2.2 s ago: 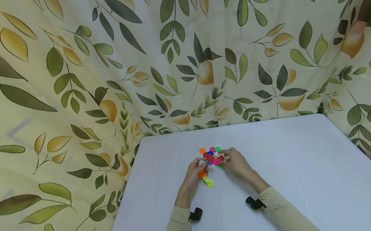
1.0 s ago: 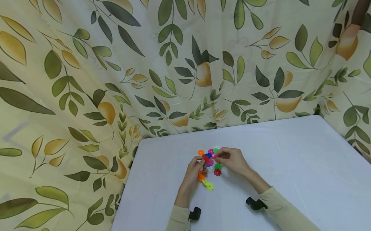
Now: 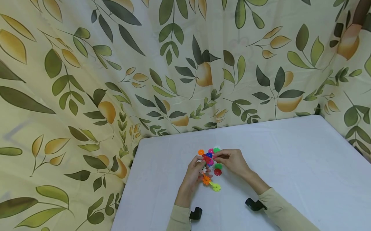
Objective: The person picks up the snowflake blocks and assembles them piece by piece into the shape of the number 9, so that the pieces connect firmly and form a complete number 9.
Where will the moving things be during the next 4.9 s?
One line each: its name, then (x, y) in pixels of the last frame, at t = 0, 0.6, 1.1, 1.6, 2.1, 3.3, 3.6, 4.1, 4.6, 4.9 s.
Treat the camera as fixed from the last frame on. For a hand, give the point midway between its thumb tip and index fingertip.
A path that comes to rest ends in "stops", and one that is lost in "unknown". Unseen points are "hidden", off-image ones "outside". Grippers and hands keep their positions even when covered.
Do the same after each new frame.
red snowflake block: (218, 172) (218, 172) (217, 172) (218, 170) (213, 157) (212, 161) (211, 160) (209, 159) (207, 158) (206, 158)
green snowflake block: (218, 166) (218, 166) (218, 166) (218, 166) (218, 166) (218, 166) (218, 166) (218, 166) (218, 166) (214, 159)
right hand: (220, 158) (219, 160) (222, 170) (224, 170) (222, 157) (221, 160) (220, 157) (223, 167) (226, 165) (223, 159)

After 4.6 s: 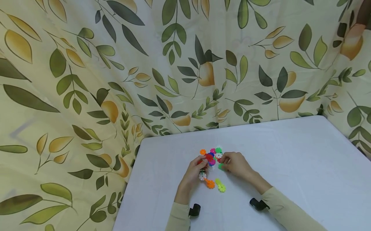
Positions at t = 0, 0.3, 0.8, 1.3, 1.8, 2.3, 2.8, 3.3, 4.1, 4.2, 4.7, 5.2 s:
green snowflake block: (220, 166) (216, 159) (216, 158) (216, 157) (216, 160) (216, 158) hidden hidden hidden hidden hidden hidden
left hand: (214, 159) (215, 160) (215, 159) (216, 159) (218, 162) (217, 159) (217, 156) (218, 157) (221, 157) (221, 157) (222, 157) (221, 161)
right hand: (228, 165) (224, 159) (225, 158) (226, 158) (226, 160) (226, 159) (226, 156) (228, 160) (229, 153) (229, 153) (230, 154) (228, 158)

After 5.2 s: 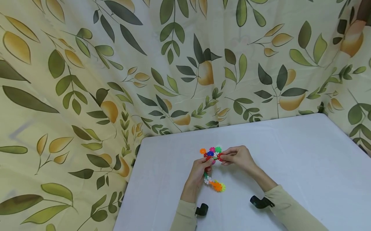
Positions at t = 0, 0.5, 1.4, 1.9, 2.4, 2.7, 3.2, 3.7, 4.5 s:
red snowflake block: (220, 157) (217, 157) (212, 153) (214, 153) (213, 154) (213, 154) (214, 156) (212, 160) hidden

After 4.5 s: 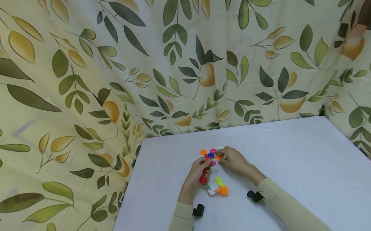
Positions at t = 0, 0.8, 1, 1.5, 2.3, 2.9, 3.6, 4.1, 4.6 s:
pink snowflake block: (203, 176) (204, 177) (204, 177) (205, 176) (207, 178) (208, 178) (207, 181) stops

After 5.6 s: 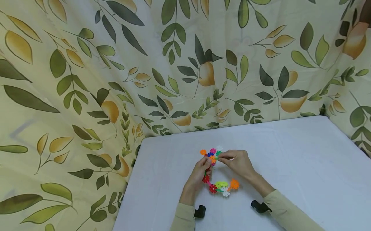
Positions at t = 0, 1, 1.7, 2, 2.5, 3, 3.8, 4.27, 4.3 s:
red snowflake block: (206, 179) (202, 181) (202, 183) (202, 183) (204, 183) (205, 184) stops
orange snowflake block: (213, 159) (208, 160) (205, 161) (203, 161) (203, 161) (205, 162) hidden hidden hidden
light green snowflake block: (217, 158) (213, 160) (210, 160) (209, 161) (209, 161) (210, 161) hidden hidden hidden
green snowflake block: (219, 153) (220, 155) (217, 158) (216, 159) (215, 158) (215, 160) stops
right hand: (224, 158) (226, 155) (226, 156) (226, 157) (225, 156) (225, 158) (228, 151) (225, 149) (225, 149)

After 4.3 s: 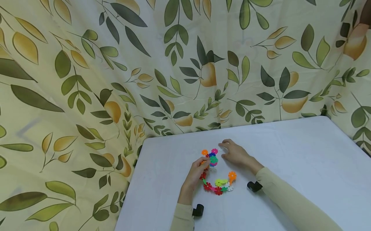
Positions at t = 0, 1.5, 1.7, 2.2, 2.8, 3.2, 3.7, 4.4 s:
pink snowflake block: (213, 189) (218, 190) stops
red snowflake block: (208, 187) (212, 189) (213, 189) (215, 191) stops
green snowflake block: (204, 182) (207, 184) (208, 184) (210, 188) stops
red snowflake block: (203, 176) (203, 179) (204, 179) (206, 182) (204, 183) stops
green snowflake block: (214, 160) (211, 161) (211, 161) (213, 163) (209, 162) (207, 163) (205, 161) (204, 162)
white snowflake block: (222, 150) (217, 159) (217, 159) (218, 163) (214, 161) (213, 160) stops
right hand: (227, 149) (224, 160) (224, 160) (225, 163) (226, 158) (223, 159) (222, 162) (223, 157)

